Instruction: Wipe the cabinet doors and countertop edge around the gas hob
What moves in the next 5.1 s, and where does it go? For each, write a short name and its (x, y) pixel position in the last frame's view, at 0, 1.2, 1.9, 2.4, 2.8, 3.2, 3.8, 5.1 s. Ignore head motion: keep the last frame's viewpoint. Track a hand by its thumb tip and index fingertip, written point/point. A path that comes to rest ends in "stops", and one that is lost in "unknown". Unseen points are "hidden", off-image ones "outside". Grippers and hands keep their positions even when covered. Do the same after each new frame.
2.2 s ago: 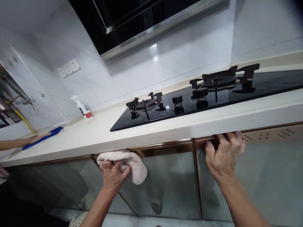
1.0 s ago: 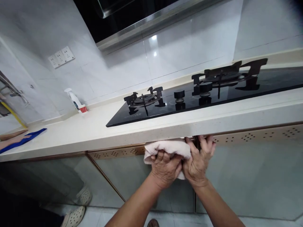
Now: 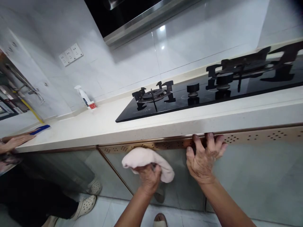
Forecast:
pale pink cleaning cloth: (148, 160) (131, 180) hidden hidden (170, 174) (173, 178) (184, 198) (185, 174)
left hand: (154, 166)/(149, 159) (136, 169)/(139, 171) unknown
right hand: (188, 148)/(196, 136) (188, 148)/(196, 136) (187, 147)/(196, 137) (187, 147)/(197, 136) (188, 148)/(195, 136) (188, 148)/(196, 136) (180, 161)/(175, 149) (188, 170)/(209, 146)

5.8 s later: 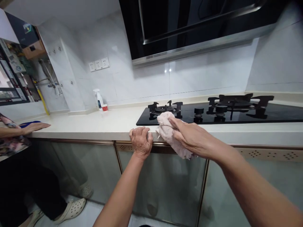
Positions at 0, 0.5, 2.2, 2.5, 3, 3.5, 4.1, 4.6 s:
pale pink cleaning cloth: (173, 135) (173, 140) (174, 138) (176, 137) (217, 140) (267, 143) (167, 136) (166, 137)
left hand: (150, 133)/(150, 130) (150, 133)/(150, 129) (147, 132)/(150, 130) (146, 132)/(149, 129) (147, 131)/(150, 129) (148, 130)/(150, 130) (144, 132)/(146, 128) (179, 129)/(174, 124)
right hand: (173, 132)/(167, 121) (156, 137)/(153, 127) (156, 135)/(161, 128) (165, 142)/(160, 126) unknown

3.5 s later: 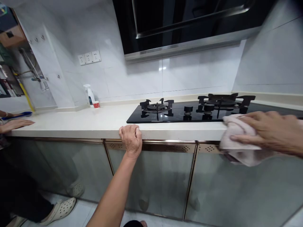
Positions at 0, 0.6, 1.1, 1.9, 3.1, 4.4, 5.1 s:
pale pink cleaning cloth: (246, 140) (156, 134) (155, 136) (148, 132) (173, 134) (150, 132) (149, 132)
left hand: (137, 129)/(140, 128) (133, 130)/(136, 126) (167, 128)/(163, 122) (155, 139)/(149, 123) (187, 135)/(178, 125) (157, 128)/(152, 124) (155, 133)/(153, 123)
right hand: (223, 135)/(227, 121) (142, 140)/(143, 125) (166, 127)/(159, 119) (188, 123)/(185, 118) stops

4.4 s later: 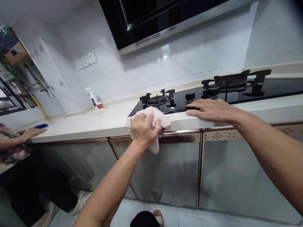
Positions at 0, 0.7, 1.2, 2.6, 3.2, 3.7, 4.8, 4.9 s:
pale pink cleaning cloth: (151, 125) (150, 126) (122, 129) (155, 126) (132, 128) (133, 127) (123, 130) (113, 131)
left hand: (157, 121)/(152, 118) (155, 127)/(152, 116) (121, 128)/(120, 122) (161, 126)/(157, 117) (133, 126)/(131, 121) (135, 122)/(132, 120) (125, 128)/(122, 122) (114, 128)/(112, 124)

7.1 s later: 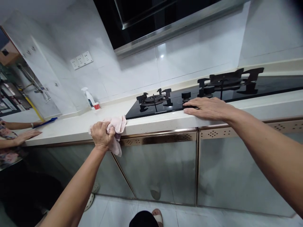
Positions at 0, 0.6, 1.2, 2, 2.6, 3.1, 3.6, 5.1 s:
pale pink cleaning cloth: (112, 131) (128, 129) (132, 129) (172, 122) (177, 130) (159, 131) (162, 128) (146, 132)
left hand: (112, 127)/(110, 124) (133, 124)/(129, 122) (137, 122)/(134, 121) (184, 120)/(176, 117) (192, 123)/(187, 111) (131, 123)/(132, 125) (129, 124)/(132, 122) (128, 124)/(131, 123)
right hand: (185, 110)/(182, 107) (184, 110)/(183, 106) (184, 110)/(183, 106) (188, 102)/(182, 106) (177, 108)/(172, 101) (143, 131)/(152, 115) (157, 131)/(154, 116) (136, 128)/(141, 120)

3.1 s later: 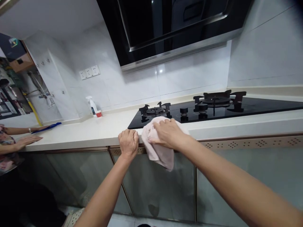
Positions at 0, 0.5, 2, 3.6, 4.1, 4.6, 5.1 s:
pale pink cleaning cloth: (161, 141) (164, 139) (149, 142) (165, 145) (160, 143) (154, 142) (149, 140)
right hand: (147, 141)/(154, 126) (159, 141)/(156, 127) (140, 137)/(144, 130) (159, 139)/(161, 130) unknown

